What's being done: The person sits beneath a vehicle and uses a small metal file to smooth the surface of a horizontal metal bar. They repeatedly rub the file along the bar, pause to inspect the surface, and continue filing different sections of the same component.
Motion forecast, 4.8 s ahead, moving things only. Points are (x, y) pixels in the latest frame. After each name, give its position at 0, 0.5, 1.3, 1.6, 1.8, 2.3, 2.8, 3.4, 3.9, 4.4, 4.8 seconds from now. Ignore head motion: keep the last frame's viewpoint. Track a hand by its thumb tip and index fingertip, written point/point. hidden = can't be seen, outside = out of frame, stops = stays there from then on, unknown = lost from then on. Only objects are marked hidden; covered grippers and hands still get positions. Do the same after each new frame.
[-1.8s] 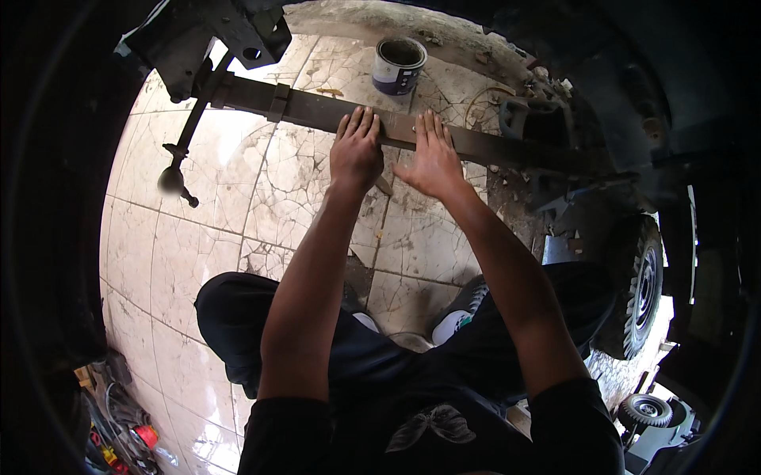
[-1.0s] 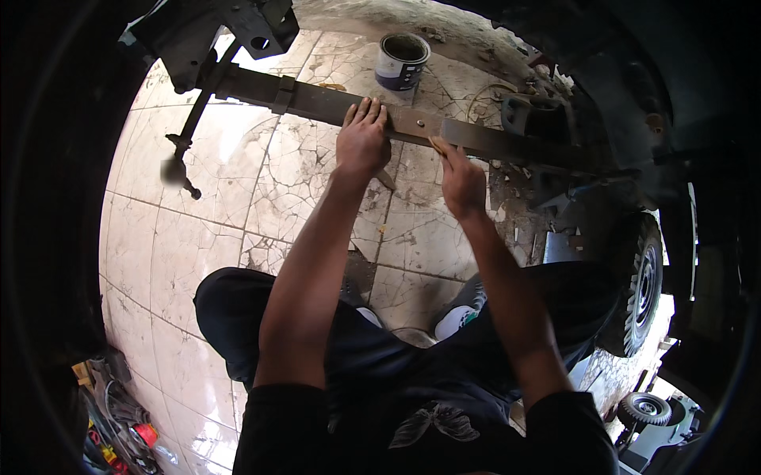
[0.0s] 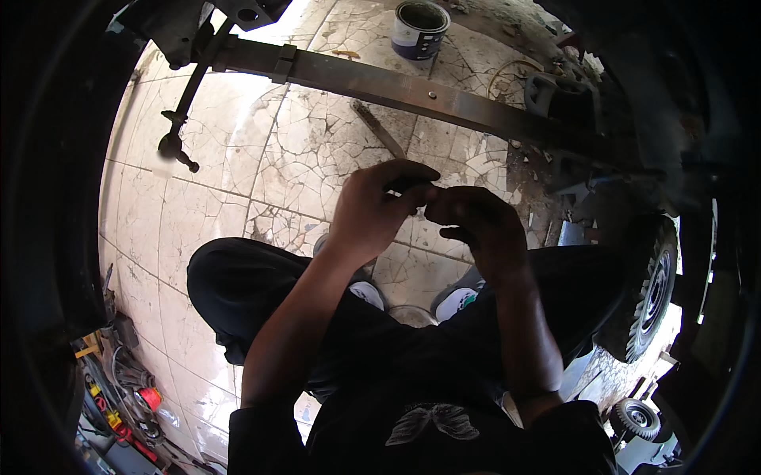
small folded piece of brown sandpaper: (439, 205) (431, 190) (434, 186) (433, 183) (430, 180) (436, 185) (439, 185) (428, 185) (420, 178) (427, 177) (456, 175)
left hand: (428, 189)/(428, 175) (426, 190)/(425, 173) (425, 187)/(423, 179) (429, 186)/(426, 176) (428, 186)/(425, 176) (431, 189)/(429, 179) (436, 194)/(434, 183) (427, 192)/(424, 180) (416, 176)/(412, 169) (425, 181)/(420, 171) (418, 168)/(416, 152)
right hand: (458, 201)/(443, 193) (430, 194)/(429, 183) (432, 196)/(443, 180) (434, 194)/(445, 179) (427, 197)/(434, 174) (430, 199)/(436, 180) (447, 190)/(442, 180) (427, 203)/(430, 185) (422, 191)/(425, 180) (431, 191)/(433, 180) (455, 176)/(452, 169)

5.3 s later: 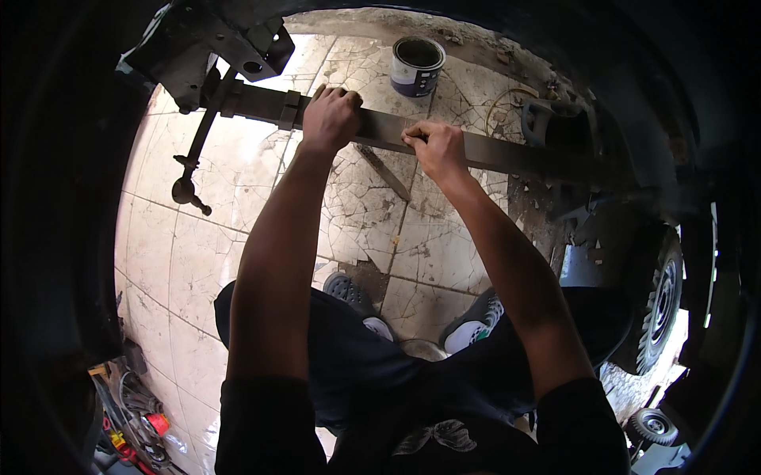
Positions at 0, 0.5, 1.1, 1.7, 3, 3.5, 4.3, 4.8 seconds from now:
right hand: (411, 138)/(410, 132) (417, 135)/(419, 129) (413, 128)/(414, 125) (414, 135)/(412, 129) (409, 126)/(410, 121) (407, 122)/(408, 120) (405, 125)/(407, 121) (404, 129)/(406, 127)

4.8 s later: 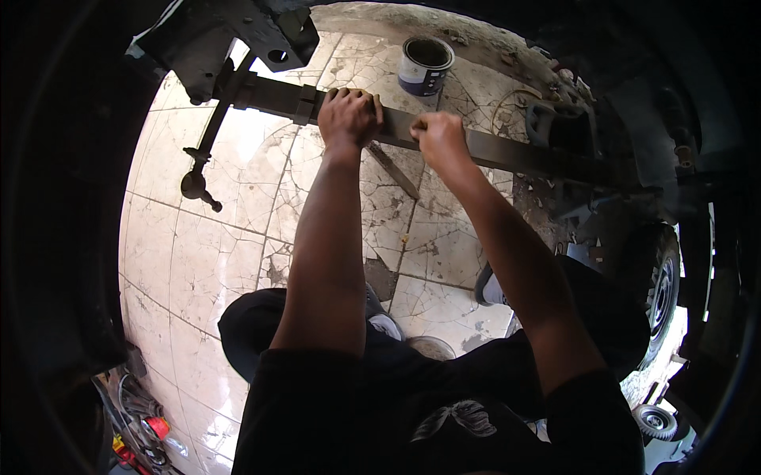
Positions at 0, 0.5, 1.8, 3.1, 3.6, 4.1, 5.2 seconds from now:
small folded piece of brown sandpaper: (414, 131) (414, 141) (414, 129) (425, 136) (443, 141) (419, 135) (383, 125)
left hand: (378, 97)/(370, 101) (376, 99)/(370, 102) (381, 96)/(374, 102) (377, 86)/(365, 87) (378, 83)/(367, 88) (346, 75)/(334, 77) (342, 75)/(329, 79)
right hand: (416, 126)/(417, 125) (415, 136)/(416, 130) (413, 128)/(414, 123) (425, 135)/(420, 129) (443, 141)/(438, 134) (419, 135)/(414, 130) (386, 124)/(385, 120)

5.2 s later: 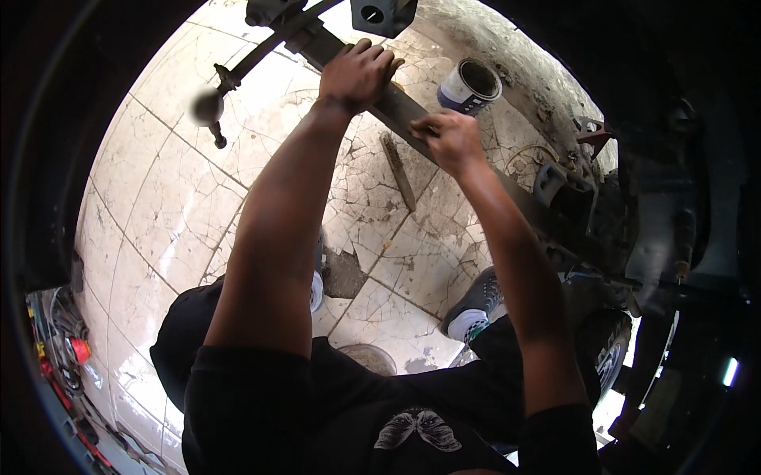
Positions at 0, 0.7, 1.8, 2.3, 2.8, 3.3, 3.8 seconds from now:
small folded piece of brown sandpaper: (415, 128) (417, 143) (402, 117) (400, 100) (401, 90) (442, 139) (445, 143)
right hand: (419, 129)/(419, 124) (415, 138)/(415, 131) (404, 113)/(408, 111) (403, 102)/(408, 98) (403, 92)/(407, 86) (443, 137)/(445, 132) (449, 139)/(450, 136)

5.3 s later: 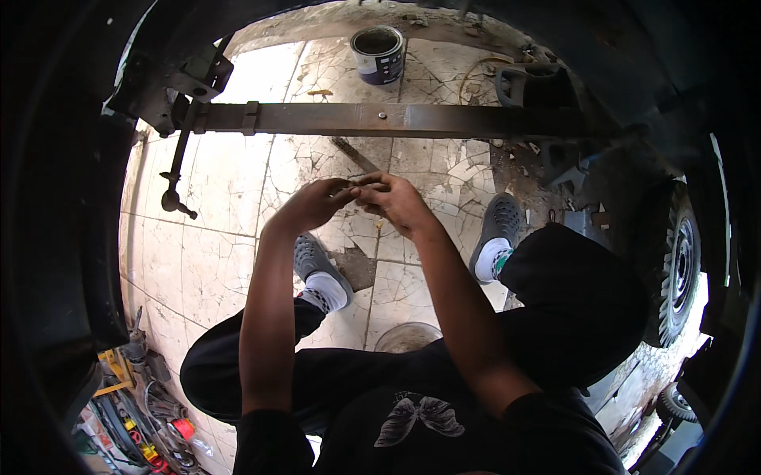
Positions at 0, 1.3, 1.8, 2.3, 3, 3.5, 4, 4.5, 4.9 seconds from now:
small folded piece of brown sandpaper: (354, 186) (342, 189) (510, 174) (464, 130) (462, 137) (458, 144) (461, 161) (468, 172) (467, 178)
left hand: (352, 191)/(348, 183) (326, 218)/(314, 157) (499, 183)/(509, 139) (447, 125)/(450, 113) (427, 139)/(424, 126) (436, 135)/(430, 121) (424, 133)/(432, 133) (455, 164)/(453, 152) (453, 165)/(460, 170)
right hand: (353, 194)/(354, 187) (348, 244)/(355, 167) (501, 195)/(501, 160) (468, 129)/(493, 97) (493, 123)/(480, 111) (483, 146)/(483, 124) (489, 170)/(480, 158) (494, 178)/(481, 166) (491, 172)/(484, 154)

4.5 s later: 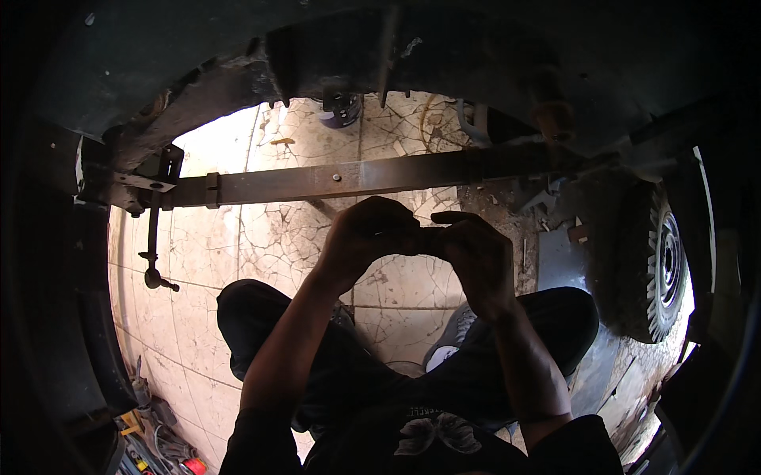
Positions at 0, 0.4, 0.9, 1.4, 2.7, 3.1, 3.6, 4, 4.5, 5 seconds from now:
small folded piece of brown sandpaper: (422, 240) (422, 245) (424, 247) (415, 272) (435, 256) (456, 249) (430, 239) (412, 240) (422, 233) (344, 234)
left hand: (408, 234)/(407, 219) (406, 235)/(416, 234) (404, 249)/(412, 242) (391, 267)/(402, 260) (425, 255)/(432, 239) (430, 260)/(445, 248) (417, 237)/(420, 229) (400, 241)/(401, 230) (407, 227)/(408, 212) (299, 260)/(309, 234)
right hand: (449, 243)/(434, 233) (446, 237)/(438, 217) (455, 222)/(447, 213) (433, 264)/(429, 232) (433, 265)/(430, 251) (450, 248)/(468, 219) (425, 238)/(421, 213) (427, 239)/(418, 227) (432, 232)/(425, 216) (348, 235)/(353, 201)

